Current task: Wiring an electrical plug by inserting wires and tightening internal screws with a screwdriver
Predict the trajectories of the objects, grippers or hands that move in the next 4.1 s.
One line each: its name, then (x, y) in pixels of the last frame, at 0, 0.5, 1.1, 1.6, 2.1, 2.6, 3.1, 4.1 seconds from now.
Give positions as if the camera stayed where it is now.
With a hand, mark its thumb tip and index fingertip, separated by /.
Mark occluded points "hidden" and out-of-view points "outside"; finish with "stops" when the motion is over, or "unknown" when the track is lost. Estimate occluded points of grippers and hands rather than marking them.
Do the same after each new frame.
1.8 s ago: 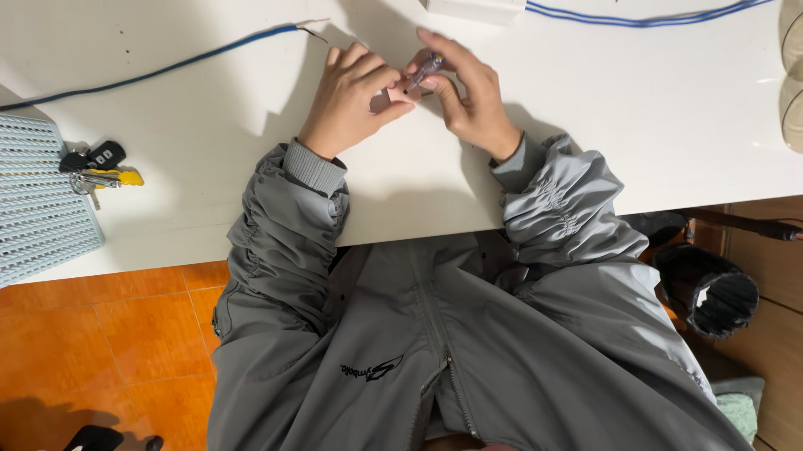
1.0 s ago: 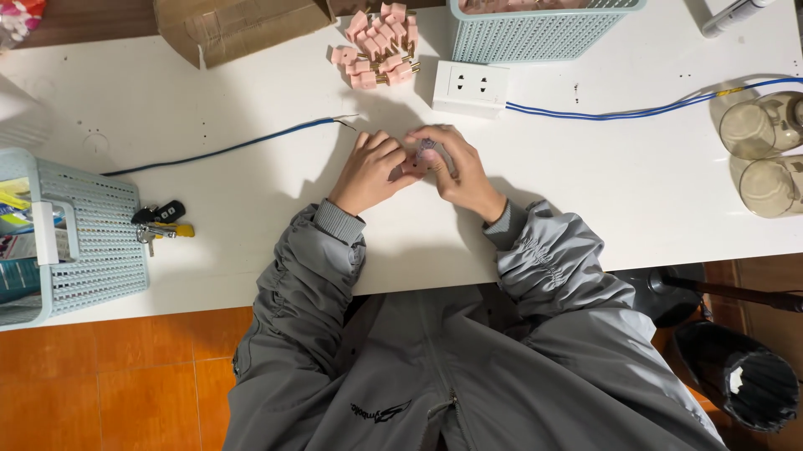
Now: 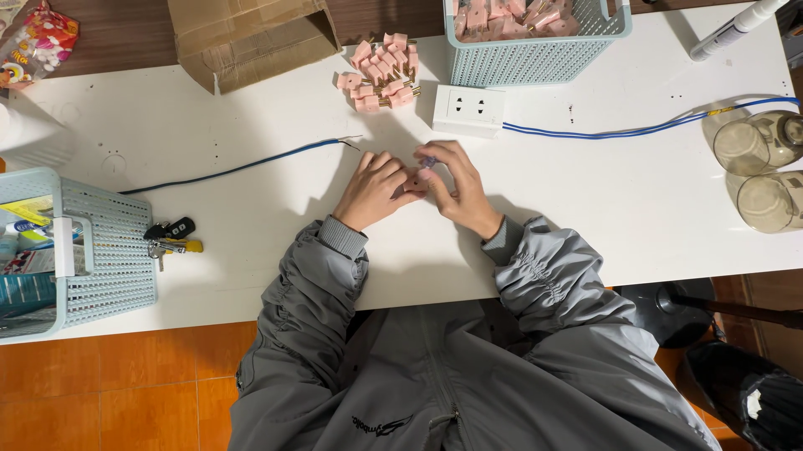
clear-handled screwdriver: (425, 164) (418, 171) (415, 170) (419, 171) (418, 169) (433, 162) (457, 167) (424, 175)
pink plug body: (413, 184) (411, 188) (411, 186) (411, 189) (411, 185) (419, 181) (405, 161) (353, 132)
pink plug cover: (413, 182) hidden hidden hidden hidden (417, 179) (404, 160) (352, 131)
left hand: (421, 196)/(412, 175) (420, 195)/(410, 176) (419, 195)/(407, 179) (422, 192)/(410, 177) (420, 190)/(409, 177) (419, 190)/(406, 182) (391, 149)/(398, 141) (334, 126)/(341, 119)
right hand: (424, 169)/(420, 147) (420, 174)/(411, 153) (417, 173)/(412, 155) (417, 175)/(411, 154) (419, 173)/(410, 154) (441, 163)/(436, 138) (444, 167)/(434, 164) (409, 169)/(391, 159)

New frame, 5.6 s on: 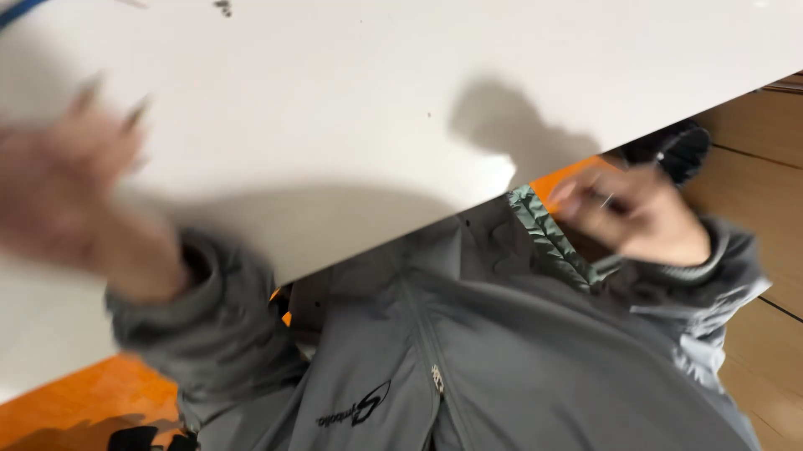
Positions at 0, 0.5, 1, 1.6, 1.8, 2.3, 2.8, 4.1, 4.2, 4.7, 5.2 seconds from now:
clear-handled screwdriver: (607, 200) (472, 257) (463, 243) (345, 43) (333, 57) (335, 68) outside outside outside outside outside
pink plug body: (100, 144) hidden hidden (287, 44) (290, 54) (299, 74) (302, 69) (299, 63) stops
pink plug cover: hidden hidden hidden (286, 43) (289, 54) (299, 71) outside outside stops
right hand: (568, 202)/(555, 195) (457, 273)/(436, 272) (450, 258)/(431, 255) (316, 86)/(297, 17) (303, 87)/(283, 37) (312, 100)/(299, 59) (328, 22)/outside outside outside outside outside

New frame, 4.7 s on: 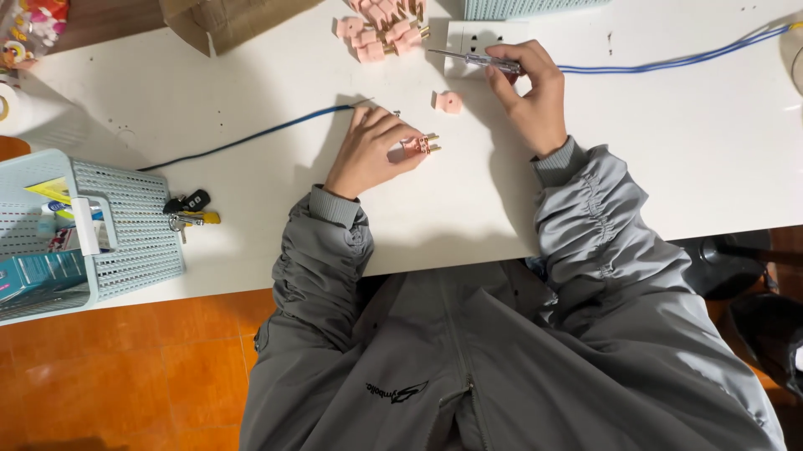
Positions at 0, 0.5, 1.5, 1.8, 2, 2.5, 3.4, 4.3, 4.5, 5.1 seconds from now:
clear-handled screwdriver: (477, 59) (471, 90) (450, 103) (447, 107) (444, 107) (440, 120) (435, 129) (439, 124) (442, 124) (473, 68)
left hand: (424, 152)/(416, 142) (426, 146)/(420, 143) (432, 141)/(426, 133) (433, 140)/(424, 135) (433, 139)/(423, 134) (435, 143)/(427, 130) (434, 145)/(420, 134) (437, 146)/(421, 135) (436, 144)/(423, 131) (418, 114)/(416, 106)
right hand: (490, 66)/(489, 52) (475, 88)/(479, 63) (466, 103)/(462, 69) (463, 105)/(457, 75) (462, 106)/(454, 76) (457, 108)/(440, 91) (432, 133)/(424, 114) (438, 129)/(430, 102) (439, 126)/(435, 103) (479, 72)/(491, 63)

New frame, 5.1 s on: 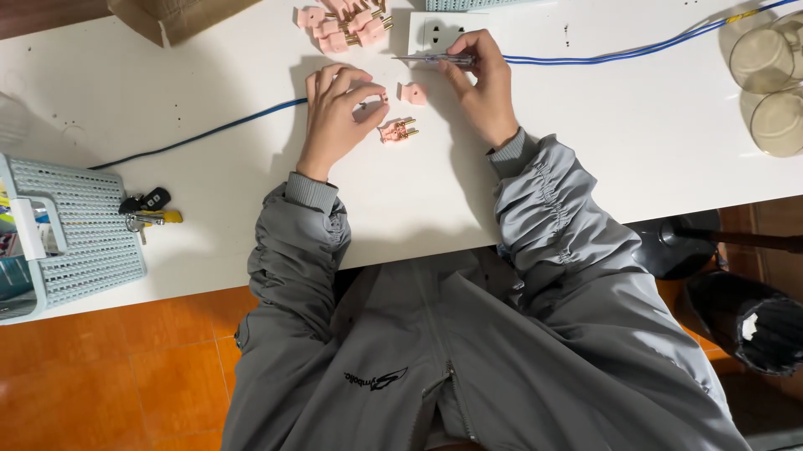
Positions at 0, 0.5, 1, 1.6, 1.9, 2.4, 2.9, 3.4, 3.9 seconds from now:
clear-handled screwdriver: (437, 58) (420, 75) stops
blue wire with stripped ends: (216, 129) (216, 129) (203, 135) (218, 142) (228, 150) (230, 155) stops
left hand: (385, 105)/(383, 97) (313, 87)/(303, 69) (314, 97)/(305, 98) (346, 98)/(342, 105) (373, 107)/(369, 111) (378, 109)/(375, 116) stops
right hand: (443, 63)/(454, 54) (435, 80)/(430, 71) (422, 91)/(429, 84) (405, 103)/(410, 89) (392, 123)/(398, 101) (393, 121)/(397, 113) (392, 121)/(398, 118) (394, 119)/(403, 116) (394, 118)/(406, 122)

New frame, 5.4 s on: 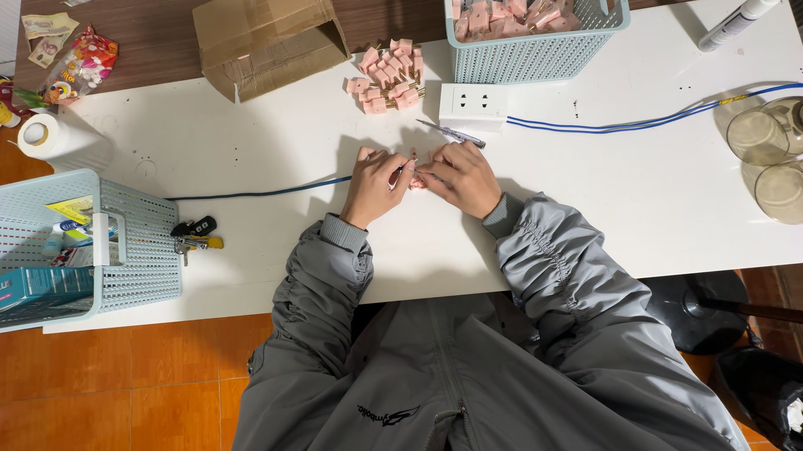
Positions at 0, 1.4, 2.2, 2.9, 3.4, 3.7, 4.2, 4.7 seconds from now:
left hand: (411, 162)/(405, 172) (407, 161)/(401, 170) (407, 163)/(399, 173) (406, 162)/(396, 177) (412, 168)/(401, 173) (417, 181)/(404, 173) (420, 196)/(416, 176) (416, 192)/(414, 176)
right hand: (420, 173)/(421, 169) (421, 173)/(430, 171) (420, 174)/(429, 166) (422, 170)/(430, 166) (430, 162)/(436, 154) (434, 173)/(437, 164) (432, 177)/(438, 172) (434, 177)/(439, 172)

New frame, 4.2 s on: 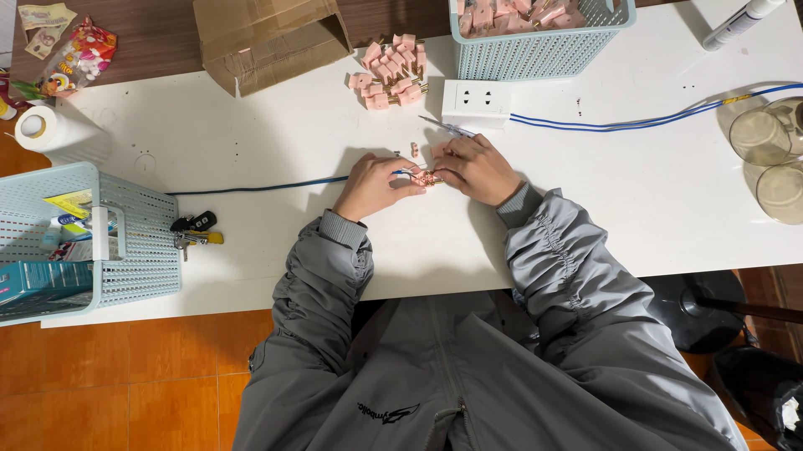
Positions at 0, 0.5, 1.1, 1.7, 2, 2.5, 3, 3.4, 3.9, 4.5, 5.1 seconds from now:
brass plug pin: hidden (429, 172) (428, 171) (427, 167) (427, 166) (427, 166) (426, 167) (424, 168) (429, 162) (433, 155) (434, 156)
left hand: (421, 192)/(418, 172) (418, 189)/(416, 172) (411, 173)/(417, 167) (416, 174)/(418, 168) (415, 171)/(417, 168) (414, 171)/(420, 167) (413, 171)/(418, 170) (412, 168)/(416, 170) (413, 170)/(416, 170) (396, 155)/(387, 167) (406, 162)/(401, 170)
right hand: (434, 174)/(440, 169) (436, 174)/(441, 169) (428, 172)/(433, 166) (425, 170)/(423, 165) (426, 168)/(423, 164) (427, 167)/(423, 165) (427, 167)/(423, 166) (426, 168)/(422, 166) (421, 170)/(423, 164) (430, 158)/(428, 152) (428, 160)/(427, 153)

